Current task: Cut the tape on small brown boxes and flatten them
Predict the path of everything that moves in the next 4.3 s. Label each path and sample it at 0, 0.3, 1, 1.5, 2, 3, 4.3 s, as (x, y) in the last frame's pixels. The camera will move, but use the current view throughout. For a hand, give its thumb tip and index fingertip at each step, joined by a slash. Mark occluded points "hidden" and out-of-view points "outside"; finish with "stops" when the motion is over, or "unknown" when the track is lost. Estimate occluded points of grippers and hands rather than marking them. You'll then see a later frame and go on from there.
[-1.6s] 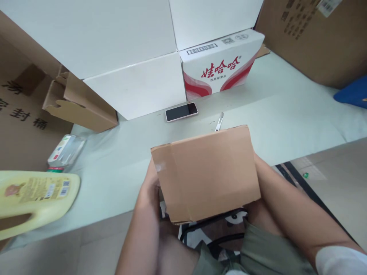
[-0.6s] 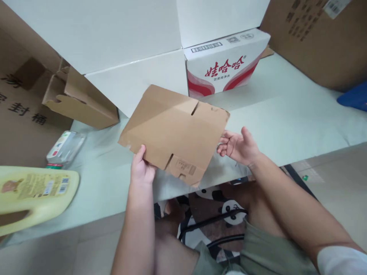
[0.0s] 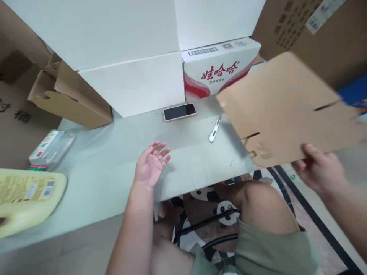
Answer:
small brown cardboard box: (290, 111) (278, 94) (258, 63) stops
small brown cardboard box: (72, 99) (72, 99) (72, 99) (64, 105) (81, 125) (189, 134) (184, 139)
left hand: (153, 146)/(156, 144) (162, 144)/(165, 145) (145, 155)/(136, 156) (98, 170)/(97, 172) (66, 187)/(63, 189) (144, 147)/(164, 143) (152, 139)/(153, 134)

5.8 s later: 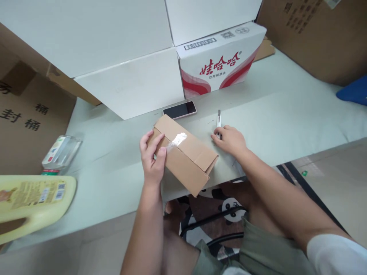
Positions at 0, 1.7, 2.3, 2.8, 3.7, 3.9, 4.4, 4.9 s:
small brown cardboard box: (183, 154) (192, 153) (186, 139) (182, 134) (181, 153) (175, 146) (206, 132) (356, 33)
left hand: (164, 147)/(163, 136) (173, 149)/(166, 138) (145, 143)/(156, 140) (152, 146)/(150, 134) (143, 146)/(143, 152) (139, 144)/(144, 146) (121, 148)/(135, 138) (134, 147)/(147, 143)

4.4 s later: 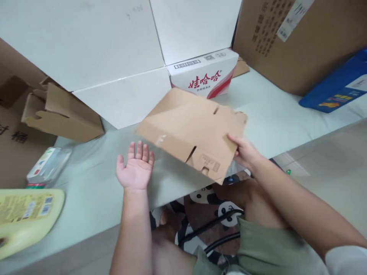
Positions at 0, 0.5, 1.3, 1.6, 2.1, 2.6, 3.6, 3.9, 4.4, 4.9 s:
small brown cardboard box: (194, 134) (288, 64) (242, 59) (242, 59) (242, 59) hidden hidden hidden hidden hidden
small brown cardboard box: (64, 115) (64, 115) (64, 115) (56, 125) (89, 151) (179, 132) (188, 148) (191, 142) (191, 152) (191, 152)
white utility knife: (213, 132) (213, 132) (216, 137) (216, 136) (219, 133) (228, 123) (237, 126) (233, 124) (236, 127) (235, 130)
left hand: (117, 155)/(131, 144) (130, 153)/(143, 149) (97, 129)/(96, 136) (63, 116)/(31, 115) (89, 131)/(75, 143) (120, 141)/(97, 124) (149, 156)/(146, 150) (159, 156)/(152, 149) (168, 155)/(154, 141) (178, 168)/(173, 150)
right hand: (228, 137)/(227, 140) (263, 111)/(262, 108) (214, 148)/(214, 141) (214, 149)/(214, 142) (225, 137)/(221, 132) (214, 138)/(218, 134) (217, 143)/(222, 140) (212, 138)/(221, 134) (230, 136)/(220, 141) (218, 136)/(213, 136)

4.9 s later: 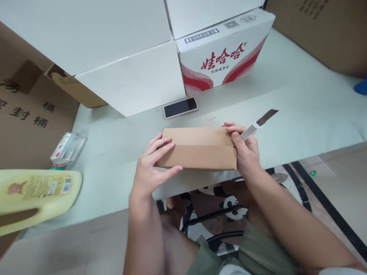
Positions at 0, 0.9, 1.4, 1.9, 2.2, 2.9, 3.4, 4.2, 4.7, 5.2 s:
small brown cardboard box: (198, 149) (184, 140) (186, 142) (210, 146) (203, 169) (204, 166) (205, 166) (204, 166) (193, 162) (184, 149)
white utility knife: (257, 125) (255, 121) (241, 136) (242, 128) (226, 151) (234, 157) (210, 164) (217, 173) (235, 133) (224, 125)
left hand: (182, 165)/(177, 144) (165, 163)/(154, 140) (156, 143)/(168, 147) (192, 156)/(193, 153) (172, 149)/(170, 134) (175, 148)/(176, 137) (179, 146)/(174, 135) (179, 148)/(174, 137) (163, 141)/(165, 134) unknown
right hand: (232, 132)/(226, 131) (234, 128)/(228, 127) (220, 148)/(210, 132) (223, 143)/(216, 140) (215, 161)/(206, 160) (220, 190)/(229, 127) (202, 163)/(199, 155) (215, 164)/(207, 161) (223, 144)/(229, 129) (224, 148)/(217, 147)

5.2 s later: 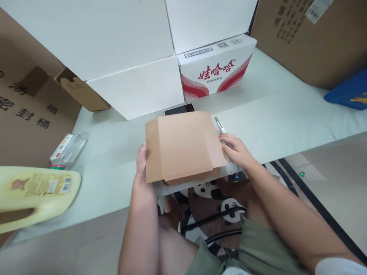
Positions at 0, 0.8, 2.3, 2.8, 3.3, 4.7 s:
small brown cardboard box: (183, 147) (183, 140) (190, 169) (198, 175) (197, 188) (338, 90)
right hand: (219, 145)/(213, 145) (206, 149)/(207, 130) (222, 138)/(219, 128) (222, 130)/(217, 136) (213, 136)/(212, 134) (321, 117)/(307, 123)

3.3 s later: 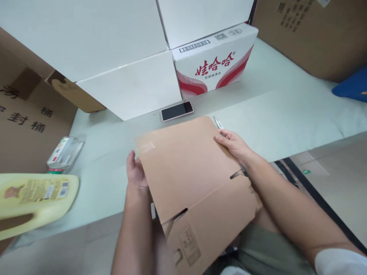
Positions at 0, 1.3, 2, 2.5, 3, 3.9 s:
small brown cardboard box: (196, 191) (349, 85) (261, 55) stops
small brown cardboard box: (75, 94) (75, 94) (75, 94) (75, 94) (82, 108) (191, 149)
white utility knife: (219, 124) (219, 124) (217, 133) (91, 142) (39, 121) (231, 151)
left hand: (132, 149)/(150, 149) (148, 144)/(155, 144) (139, 147)/(146, 149) (98, 167)/(104, 167) (81, 171)/(89, 169) (137, 150)/(146, 131)
right hand: (211, 138)/(210, 135) (330, 117)/(314, 123) (221, 137)/(221, 124) (132, 137)/(130, 137) (70, 124)/(67, 118) (216, 138)/(211, 129)

